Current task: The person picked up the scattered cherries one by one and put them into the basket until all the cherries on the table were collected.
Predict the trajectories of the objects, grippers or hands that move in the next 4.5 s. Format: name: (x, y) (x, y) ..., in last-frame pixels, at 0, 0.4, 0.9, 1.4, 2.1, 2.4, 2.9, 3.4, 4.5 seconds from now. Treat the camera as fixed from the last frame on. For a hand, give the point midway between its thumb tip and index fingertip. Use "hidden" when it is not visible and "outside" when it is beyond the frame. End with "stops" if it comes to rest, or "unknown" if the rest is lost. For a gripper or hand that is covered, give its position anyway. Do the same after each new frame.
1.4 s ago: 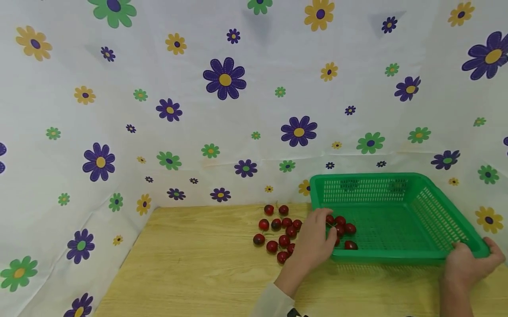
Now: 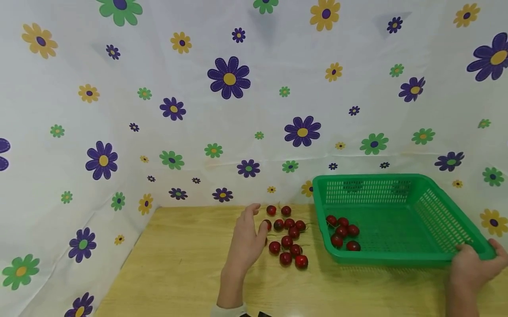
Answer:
left hand: (255, 209) (256, 211) (256, 212) (258, 212) (258, 214) (259, 214) (259, 215) (260, 216) (263, 220)

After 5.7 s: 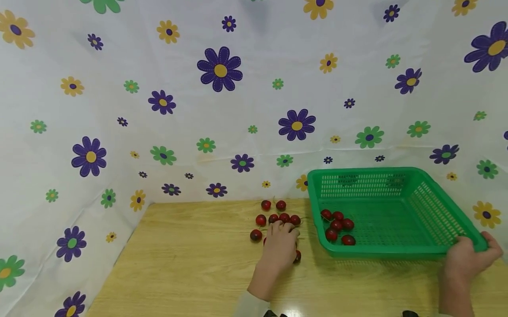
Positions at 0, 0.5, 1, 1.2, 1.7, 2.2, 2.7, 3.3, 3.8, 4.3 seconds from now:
red cherry with stem: (297, 256) (303, 253) (300, 259) (303, 261) (301, 262) (297, 258) (300, 235) (350, 227) (352, 228) (358, 235)
left hand: (287, 232) (282, 235) (289, 234) (288, 236) (292, 239) (292, 235) (289, 218) (328, 206) (339, 208) (346, 220)

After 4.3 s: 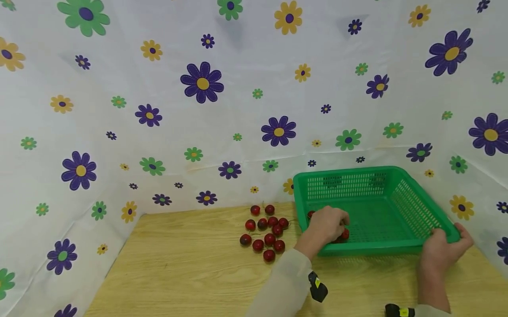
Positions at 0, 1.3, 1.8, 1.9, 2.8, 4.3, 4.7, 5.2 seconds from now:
left hand: (331, 220) (246, 207) (220, 208) (218, 208) (222, 211) (225, 214) stops

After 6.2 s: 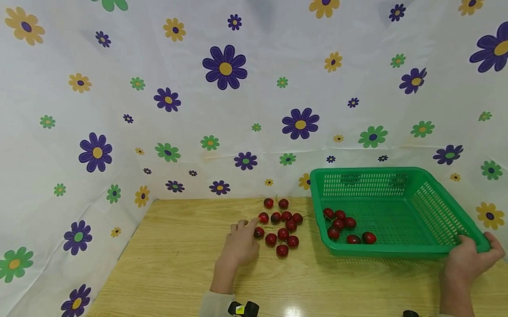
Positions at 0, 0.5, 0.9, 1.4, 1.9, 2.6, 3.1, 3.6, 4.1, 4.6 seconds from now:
red cherry with stem: (259, 232) hidden hidden hidden hidden hidden hidden hidden (252, 245) (262, 235)
left hand: (249, 225) (258, 232) (256, 233) (261, 224) (262, 229) (259, 232) (259, 234) (256, 222) (250, 221) (257, 217)

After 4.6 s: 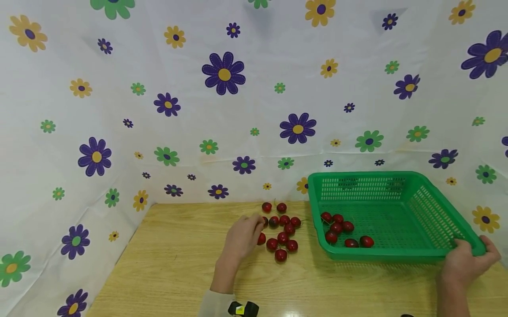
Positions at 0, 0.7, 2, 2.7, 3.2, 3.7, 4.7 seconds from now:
red cherry with stem: (260, 239) (310, 219) (353, 235) stops
left hand: (255, 221) (295, 208) (326, 226) (322, 209) (279, 209) (266, 207) (244, 203)

